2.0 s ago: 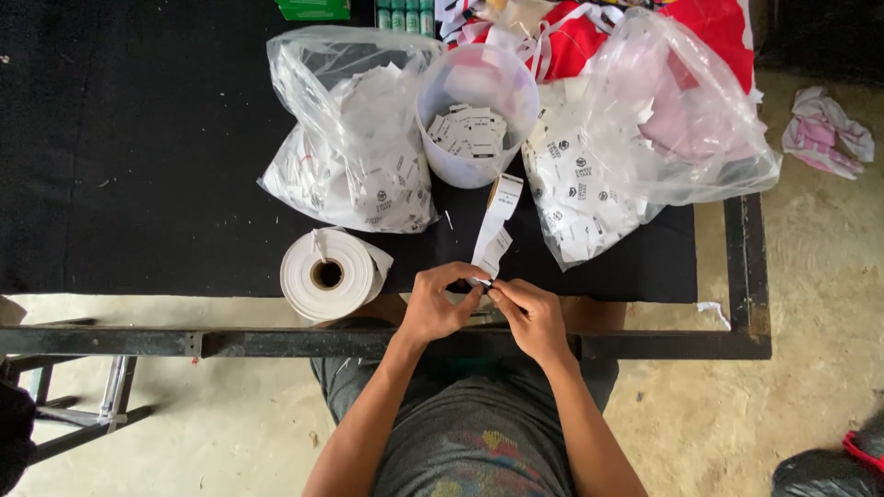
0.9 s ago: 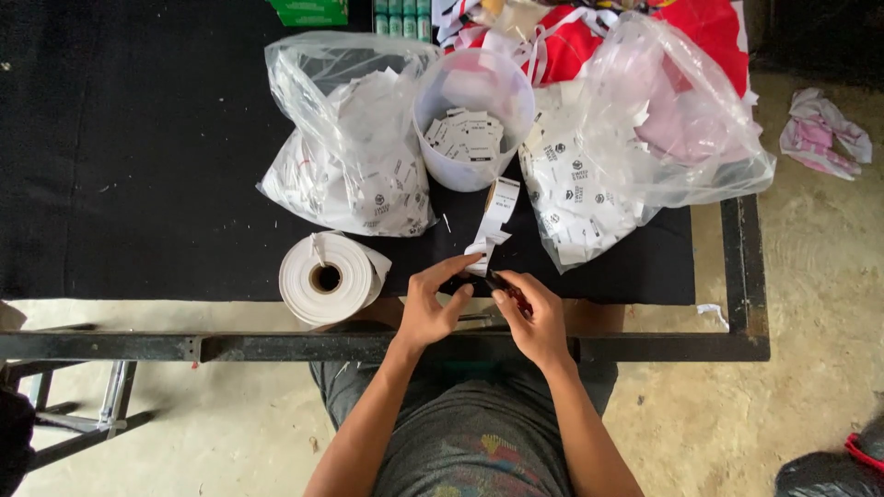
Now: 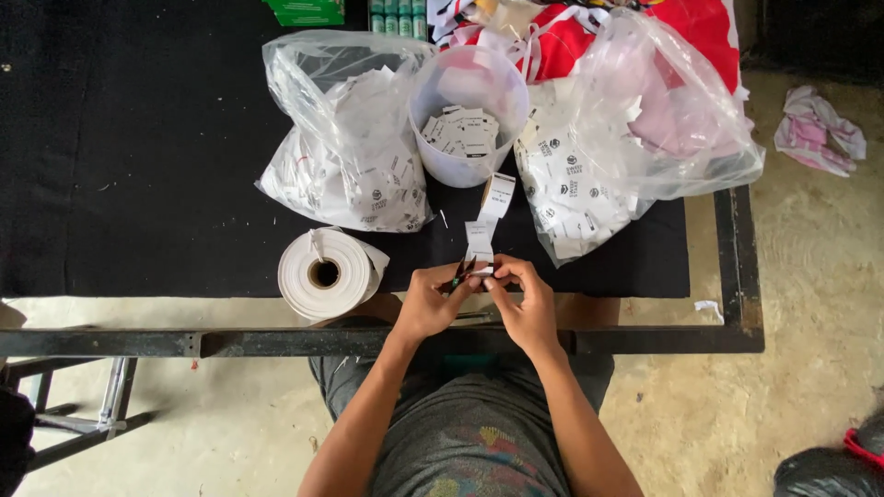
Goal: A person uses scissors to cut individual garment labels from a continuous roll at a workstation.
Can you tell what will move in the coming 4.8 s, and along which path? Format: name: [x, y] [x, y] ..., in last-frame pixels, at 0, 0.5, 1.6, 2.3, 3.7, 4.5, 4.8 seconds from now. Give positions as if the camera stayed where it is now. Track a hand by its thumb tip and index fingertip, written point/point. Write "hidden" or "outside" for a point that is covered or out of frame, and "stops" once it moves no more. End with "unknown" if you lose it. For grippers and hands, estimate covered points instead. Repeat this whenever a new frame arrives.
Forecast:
small black thread snips: [460, 276] [462, 273] [455, 258] [463, 274] [467, 288] stops
left hand: [485, 276]/[482, 293] [485, 277]/[481, 290] [456, 265]/[454, 251] [472, 281]/[471, 265] [479, 291]/[478, 279] stops
right hand: [489, 278]/[497, 274] [496, 278]/[487, 282] [492, 278]/[490, 260] stops

